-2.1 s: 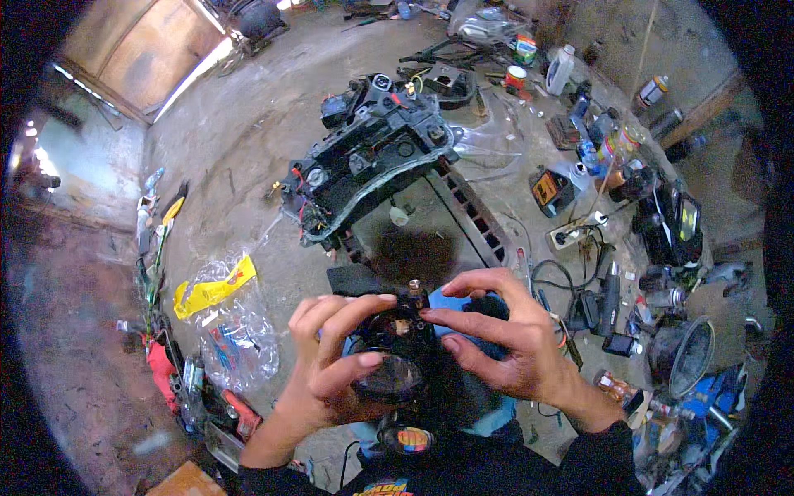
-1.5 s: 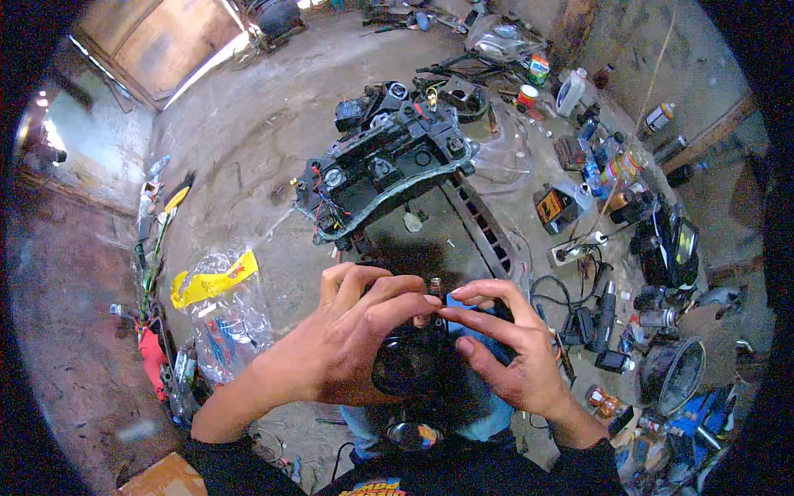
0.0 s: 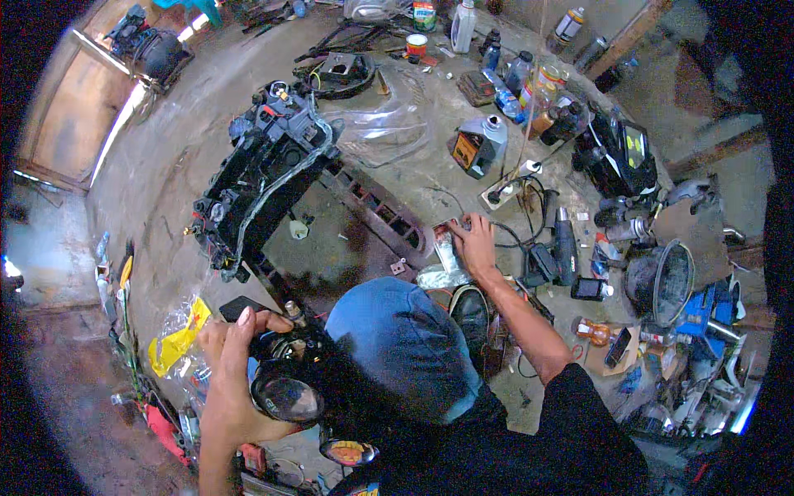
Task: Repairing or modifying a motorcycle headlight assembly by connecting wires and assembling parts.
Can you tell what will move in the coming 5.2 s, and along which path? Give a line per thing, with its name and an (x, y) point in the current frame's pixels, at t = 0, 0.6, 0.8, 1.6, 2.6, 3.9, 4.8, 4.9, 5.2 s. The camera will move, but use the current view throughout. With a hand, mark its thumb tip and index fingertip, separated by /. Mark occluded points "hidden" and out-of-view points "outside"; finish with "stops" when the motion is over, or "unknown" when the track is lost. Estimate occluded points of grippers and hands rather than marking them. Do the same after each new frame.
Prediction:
black headlight projector lens assembly: (295, 372) (309, 383) (314, 381) (314, 380) (351, 356) (315, 385) (319, 386) (314, 387) (312, 391)
left hand: (305, 402)/(250, 304) (327, 411)/(249, 335) (326, 415)/(243, 343) (287, 440)/(192, 357) (412, 451)/(405, 439) (316, 433)/(267, 366) (318, 399)/(325, 386) (317, 399)/(320, 388) (307, 395)/(318, 393)
right hand: (457, 236)/(450, 222) (457, 234)/(455, 222) (457, 230)/(457, 220) (467, 225)/(473, 218) (467, 250)/(473, 244) (342, 351)/(334, 336) (324, 372)/(313, 354) (321, 374)/(311, 357) (321, 369)/(306, 349)

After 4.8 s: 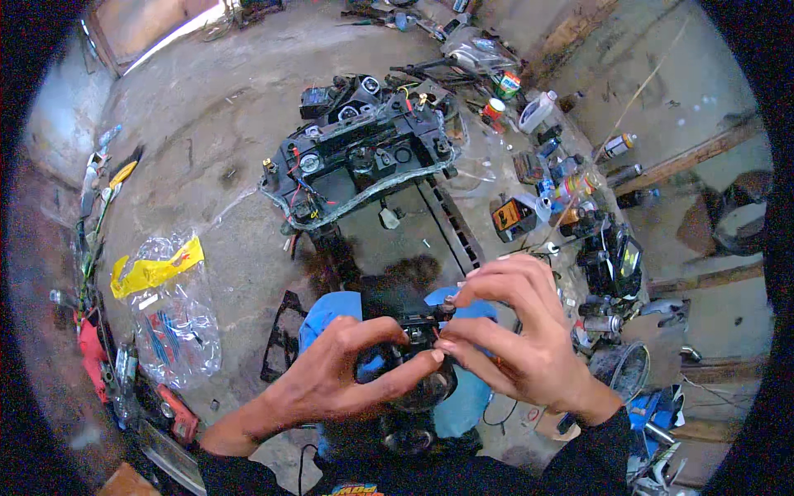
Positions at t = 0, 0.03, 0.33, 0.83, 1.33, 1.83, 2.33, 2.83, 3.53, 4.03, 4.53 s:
black headlight projector lens assembly: (412, 365) (410, 364) (411, 367) (413, 366) (412, 363) (423, 366) (421, 363) (408, 368) (368, 381) (358, 385) (351, 389)
left hand: (390, 380)/(437, 361) (394, 379)/(439, 362) (388, 372)/(434, 366) (390, 374)/(431, 365) (384, 387)/(428, 371) (400, 429)/(380, 340) (411, 346)/(412, 306) (383, 365)/(375, 320) (348, 374)/(351, 332) (336, 373)/(336, 341) (329, 369)/(322, 354)
right hand: (450, 346)/(461, 325) (449, 347)/(461, 327) (444, 343)/(452, 320) (435, 340)/(440, 299) (439, 341)/(443, 302) (486, 287)/(473, 252) (528, 301)/(525, 291) (468, 290)/(469, 282) (464, 283)/(464, 269) (468, 277)/(469, 262) (483, 275)/(487, 271)

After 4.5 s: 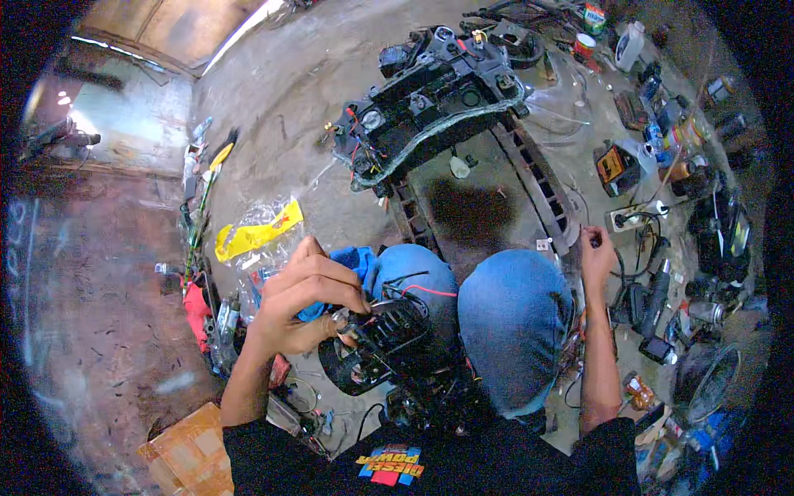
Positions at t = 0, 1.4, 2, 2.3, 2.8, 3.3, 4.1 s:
right hand: (585, 233)/(591, 229) (387, 322)/(390, 306) (382, 318)/(386, 303) (380, 318)/(386, 299) (373, 318)/(385, 302) (385, 316)/(381, 303) (383, 320)/(381, 299)

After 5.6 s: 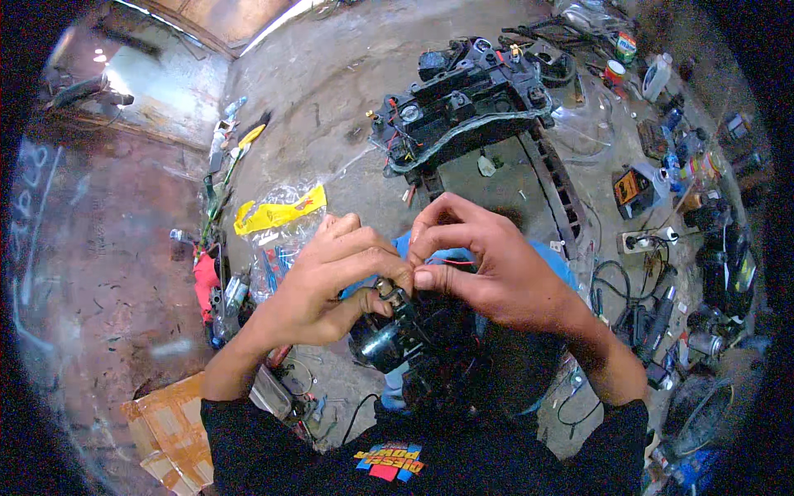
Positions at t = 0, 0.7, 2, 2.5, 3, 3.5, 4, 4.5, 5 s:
left hand: (388, 310)/(404, 283) (380, 312)/(391, 295) (379, 302)/(388, 297) (377, 299)/(387, 295) (379, 301)/(384, 294) (375, 302)/(382, 294) (376, 303)/(384, 296) (376, 304)/(385, 294) (387, 320)/(395, 293)
right hand: (419, 283)/(419, 271) (428, 281)/(428, 268) (419, 297)/(422, 282) (421, 295)/(425, 283) (419, 293)/(422, 279) (418, 296)/(419, 281) (412, 297)/(413, 279) (416, 300)/(417, 281) (425, 304)/(425, 286)

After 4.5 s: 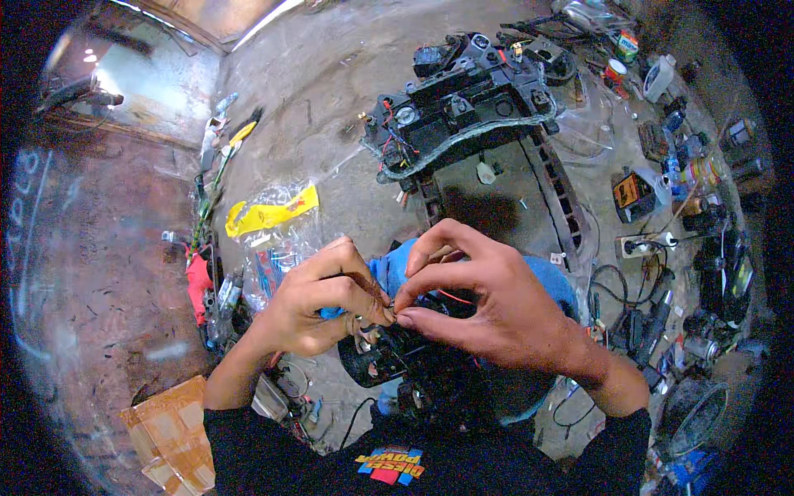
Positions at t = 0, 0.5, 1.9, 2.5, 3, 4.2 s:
left hand: (371, 325)/(381, 318) (383, 343)/(391, 317) (387, 334)/(408, 317) (395, 338)/(414, 318) stops
right hand: (413, 326)/(414, 306) (423, 331)/(423, 311) (438, 335)/(433, 314) stops

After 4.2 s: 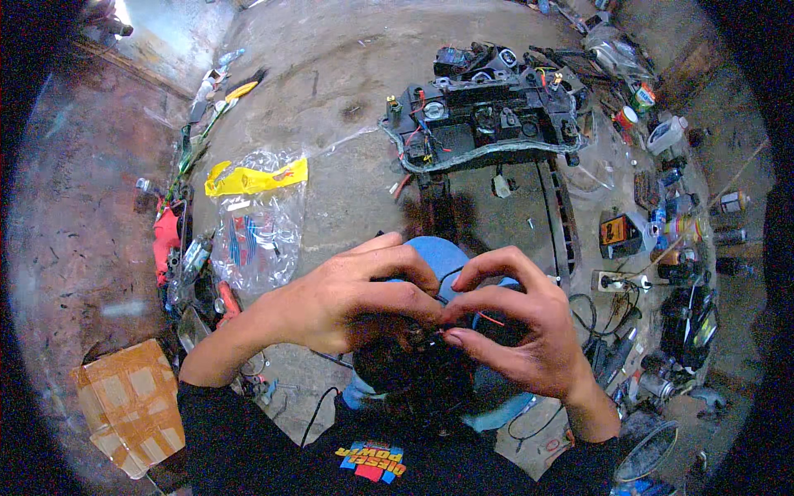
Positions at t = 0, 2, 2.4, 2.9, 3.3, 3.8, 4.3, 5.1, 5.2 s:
left hand: (403, 340)/(430, 321) (382, 318)/(416, 308) (393, 326)/(413, 308) (392, 324)/(410, 309) (373, 317)/(388, 310) (370, 314)/(377, 307) (370, 317)/(376, 309) (383, 319)/(391, 319) (388, 320)/(397, 322)
right hand: (454, 336)/(457, 314) (446, 331)/(450, 306) (446, 328)/(456, 303) (449, 334)/(458, 309) (440, 341)/(448, 316) (423, 334)/(437, 303) (432, 334)/(450, 314) (441, 343)/(458, 325) (444, 351)/(459, 331)

